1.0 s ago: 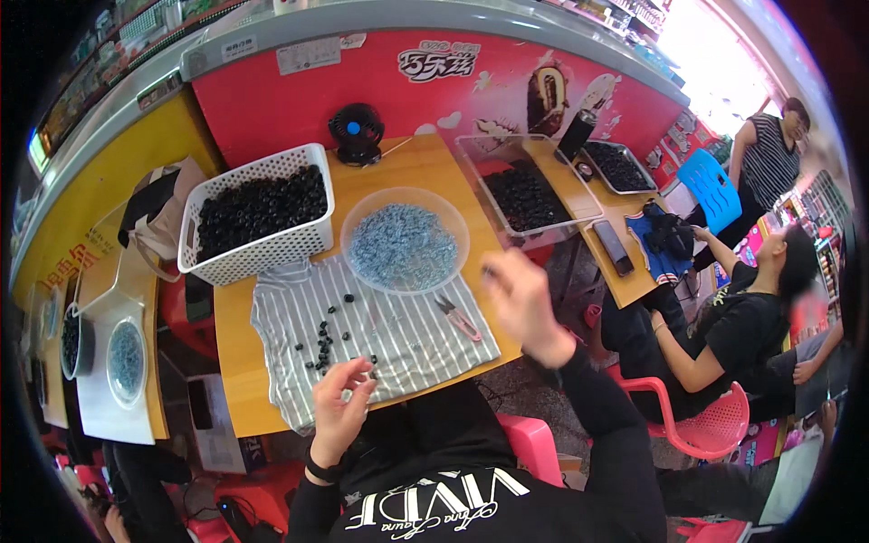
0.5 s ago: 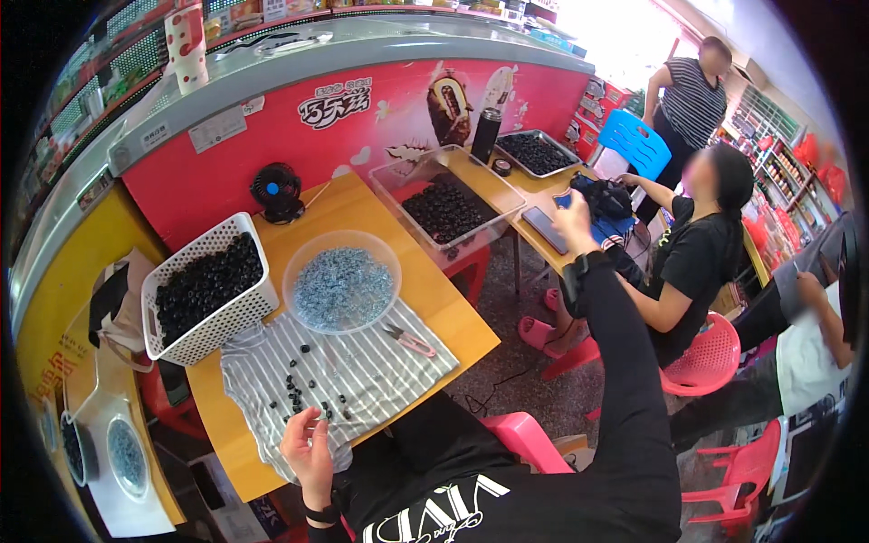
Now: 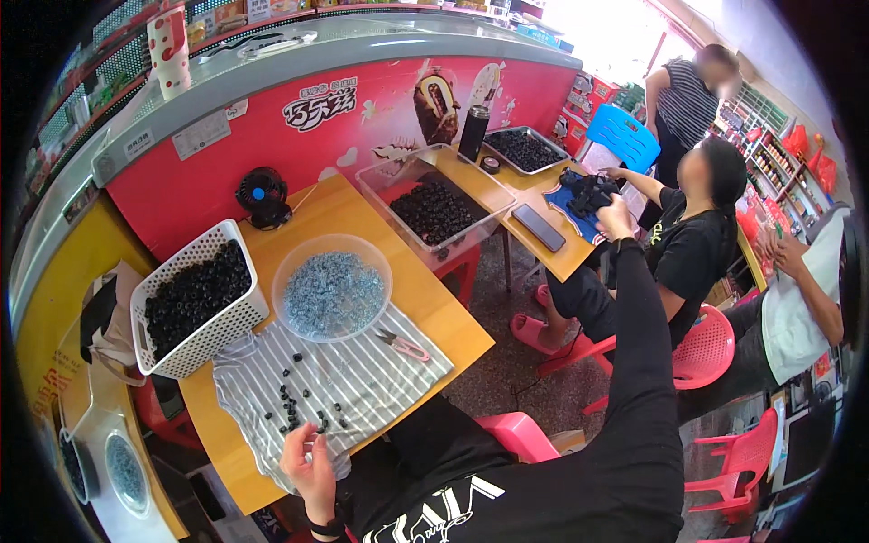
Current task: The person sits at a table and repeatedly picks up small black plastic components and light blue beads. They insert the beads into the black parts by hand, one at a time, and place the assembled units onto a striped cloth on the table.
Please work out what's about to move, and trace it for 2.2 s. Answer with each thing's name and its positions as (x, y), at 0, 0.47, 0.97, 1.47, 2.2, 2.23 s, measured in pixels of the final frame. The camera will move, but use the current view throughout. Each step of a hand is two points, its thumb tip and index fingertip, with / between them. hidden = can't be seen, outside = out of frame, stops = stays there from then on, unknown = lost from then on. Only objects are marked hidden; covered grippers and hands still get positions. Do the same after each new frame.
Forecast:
light blue bead: hidden hidden hidden (380, 382) (371, 409) (371, 409)
left hand: (320, 439)/(313, 428) (322, 449)/(309, 437) (339, 429)/(333, 425) (326, 423)/(319, 412) (368, 418)/(367, 409) (368, 417)/(367, 409)
right hand: (598, 200)/(601, 195) (431, 378)/(424, 366) (370, 413)/(367, 403) (388, 388)/(382, 381) (376, 410)/(373, 408) (376, 410)/(372, 408)

